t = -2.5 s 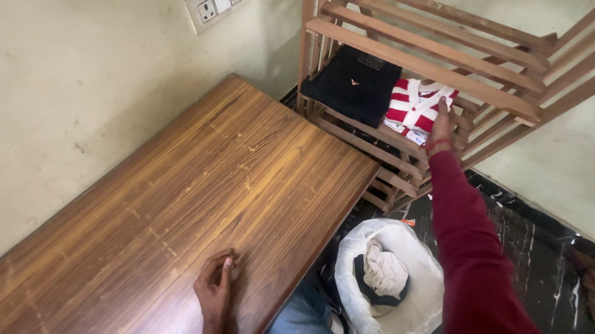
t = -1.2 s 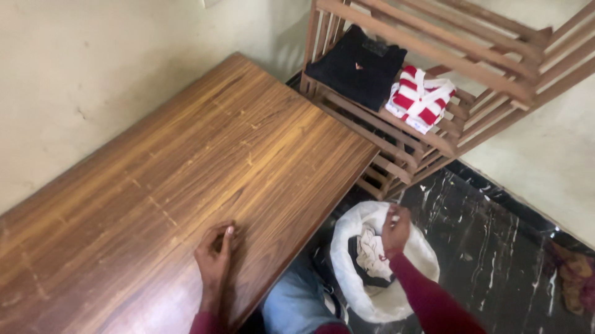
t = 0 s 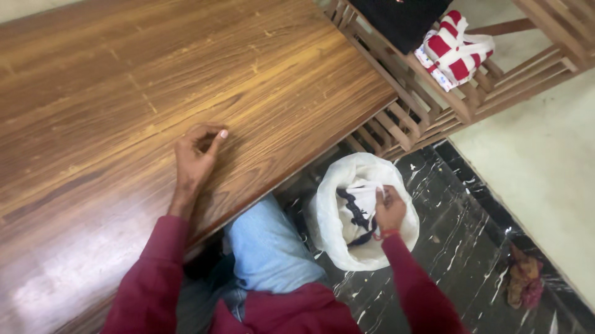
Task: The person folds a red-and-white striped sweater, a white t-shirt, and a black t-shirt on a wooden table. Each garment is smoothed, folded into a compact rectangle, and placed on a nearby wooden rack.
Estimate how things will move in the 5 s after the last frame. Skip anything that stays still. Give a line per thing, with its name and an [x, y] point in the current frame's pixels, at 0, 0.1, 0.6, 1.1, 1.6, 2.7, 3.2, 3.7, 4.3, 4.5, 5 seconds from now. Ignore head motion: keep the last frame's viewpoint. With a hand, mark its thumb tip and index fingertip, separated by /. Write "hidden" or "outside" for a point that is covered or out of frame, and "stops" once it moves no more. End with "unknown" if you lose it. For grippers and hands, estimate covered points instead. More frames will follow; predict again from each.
white t-shirt with dark chest stripe: [363, 210] [370, 207] [436, 168] [250, 14] [102, 42] [102, 126] [98, 102] outside [106, 141] [132, 178] [129, 130]
left hand: [224, 134]/[224, 131] [224, 133]/[224, 129] [293, 195]/[291, 170] [202, 164]/[202, 148] outside outside outside unknown
right hand: [378, 192]/[380, 190] [394, 183]/[394, 182] outside/[569, 56] unknown

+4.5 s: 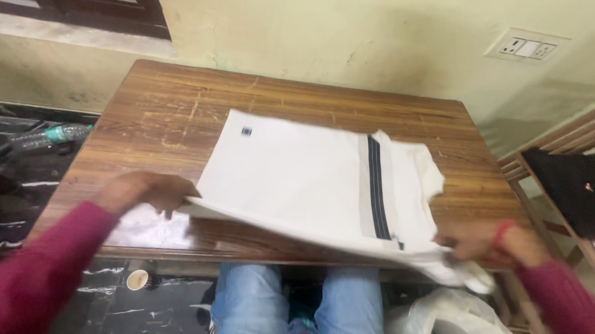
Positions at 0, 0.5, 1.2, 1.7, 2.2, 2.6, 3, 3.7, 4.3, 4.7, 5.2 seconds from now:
white t-shirt with dark chest stripe: [316, 187] [335, 161] [322, 172] [317, 159] [318, 154] [323, 155] [322, 154] [322, 154] [324, 143] [326, 142] [323, 149]
left hand: [183, 204]/[198, 203] [193, 53]/[205, 50] [264, 161]/[249, 136] [260, 155]/[241, 130] [243, 201]/[239, 181] [220, 206]/[222, 199] [222, 192]/[220, 184] [257, 159]/[243, 134] [282, 199]/[279, 162] [279, 197]/[277, 162] [359, 202]/[351, 167]
right hand: [451, 260]/[437, 244] [481, 90]/[499, 66] [375, 181]/[386, 161] [374, 164]/[387, 145] [422, 227]/[433, 218] [453, 236]/[448, 236] [454, 240]/[455, 239] [412, 174]/[423, 158] [398, 225]/[389, 214] [398, 227]/[395, 217] [382, 183]/[385, 165]

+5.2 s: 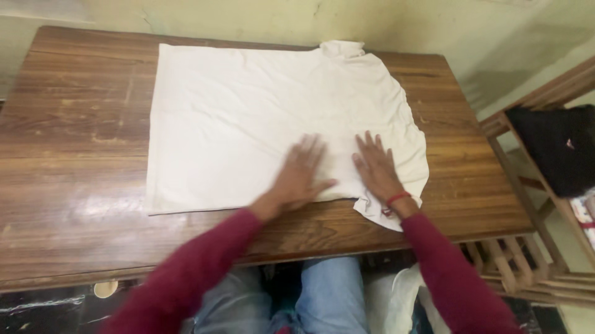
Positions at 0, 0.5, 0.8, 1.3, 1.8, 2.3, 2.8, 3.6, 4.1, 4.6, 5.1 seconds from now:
left hand: [332, 183]/[320, 142] [288, 177]/[273, 143] [219, 182]/[193, 149] [222, 166]/[195, 137] [201, 153]/[178, 127] [249, 133]/[238, 107] [199, 126]/[179, 99] [202, 113]/[187, 87] [187, 109]/[168, 85] [189, 110]/[171, 85] [228, 146]/[218, 115]
right hand: [355, 158]/[358, 135] [345, 163]/[350, 138] [343, 165]/[348, 139] [316, 152]/[323, 124] [295, 154]/[299, 128] [273, 136]/[278, 110] [340, 121]/[344, 101] [345, 107]/[350, 87] [299, 125]/[303, 100] [369, 132]/[376, 112] [336, 160]/[342, 135]

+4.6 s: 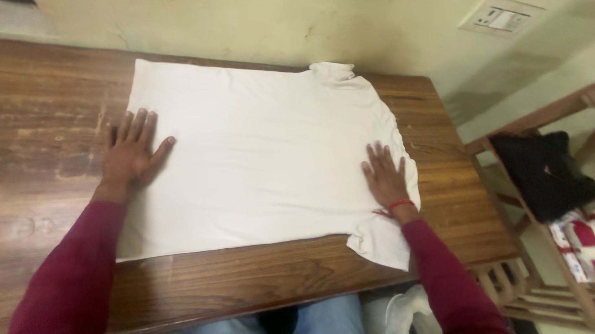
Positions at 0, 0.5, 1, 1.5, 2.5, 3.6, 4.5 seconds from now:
left hand: [171, 142]/[150, 113] [215, 183]/[204, 148] [187, 189]/[169, 155] [193, 198]/[179, 161] [164, 247]/[163, 202] [158, 238]/[144, 206] [159, 239]/[144, 203]
right hand: [362, 166]/[369, 145] [330, 196]/[336, 169] [398, 185]/[410, 166] [368, 200]/[374, 175] [408, 197]/[419, 179] [407, 198]/[420, 180] [420, 201]/[423, 188]

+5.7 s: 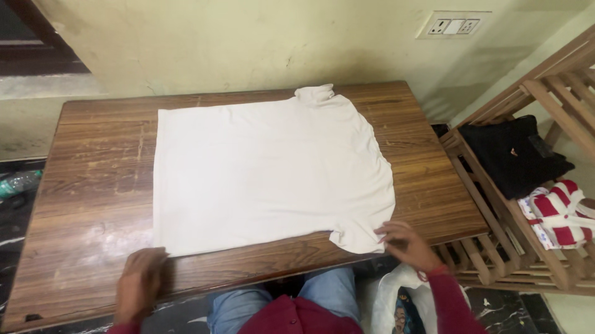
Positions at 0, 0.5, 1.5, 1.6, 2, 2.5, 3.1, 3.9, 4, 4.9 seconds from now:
left hand: [158, 263]/[164, 254] [166, 219]/[163, 215] [231, 233]/[221, 209] [270, 241]/[260, 213] [268, 236]/[253, 210] [183, 237]/[163, 219] [207, 238]/[191, 214] [173, 246]/[176, 238] [172, 246]/[175, 239] [269, 175]/[260, 167]
right hand: [384, 246]/[381, 242] [375, 185]/[378, 183] [337, 210]/[341, 192] [309, 221]/[314, 198] [297, 226]/[300, 202] [297, 227]/[301, 203] [297, 228]/[301, 204] [362, 223]/[363, 210] [364, 226]/[366, 213] [351, 170]/[353, 164]

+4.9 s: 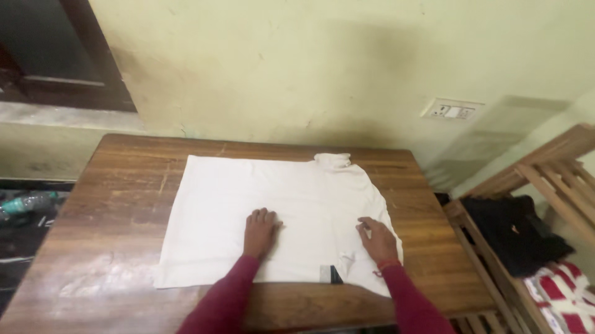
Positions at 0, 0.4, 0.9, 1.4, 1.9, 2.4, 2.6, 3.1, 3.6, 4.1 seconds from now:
white t-shirt with dark chest stripe: [284, 221] [284, 221] [277, 223] [281, 220] [284, 226] [284, 227] [284, 226] [289, 226] [289, 226] [297, 228]
left hand: [281, 224]/[273, 215] [282, 222]/[274, 214] [279, 223]/[272, 215] [280, 223]/[273, 215] [279, 223]/[272, 215] [279, 223]/[272, 215] [279, 223]/[273, 216] [278, 223]/[272, 214] [238, 197]/[241, 192] [197, 168]/[190, 177]
right hand: [360, 228]/[362, 223] [347, 173]/[347, 166] [334, 164]/[334, 154] [345, 176]/[346, 167] [348, 194]/[349, 181] [360, 201]/[352, 191] [350, 204]/[345, 190] [323, 205]/[325, 196] stops

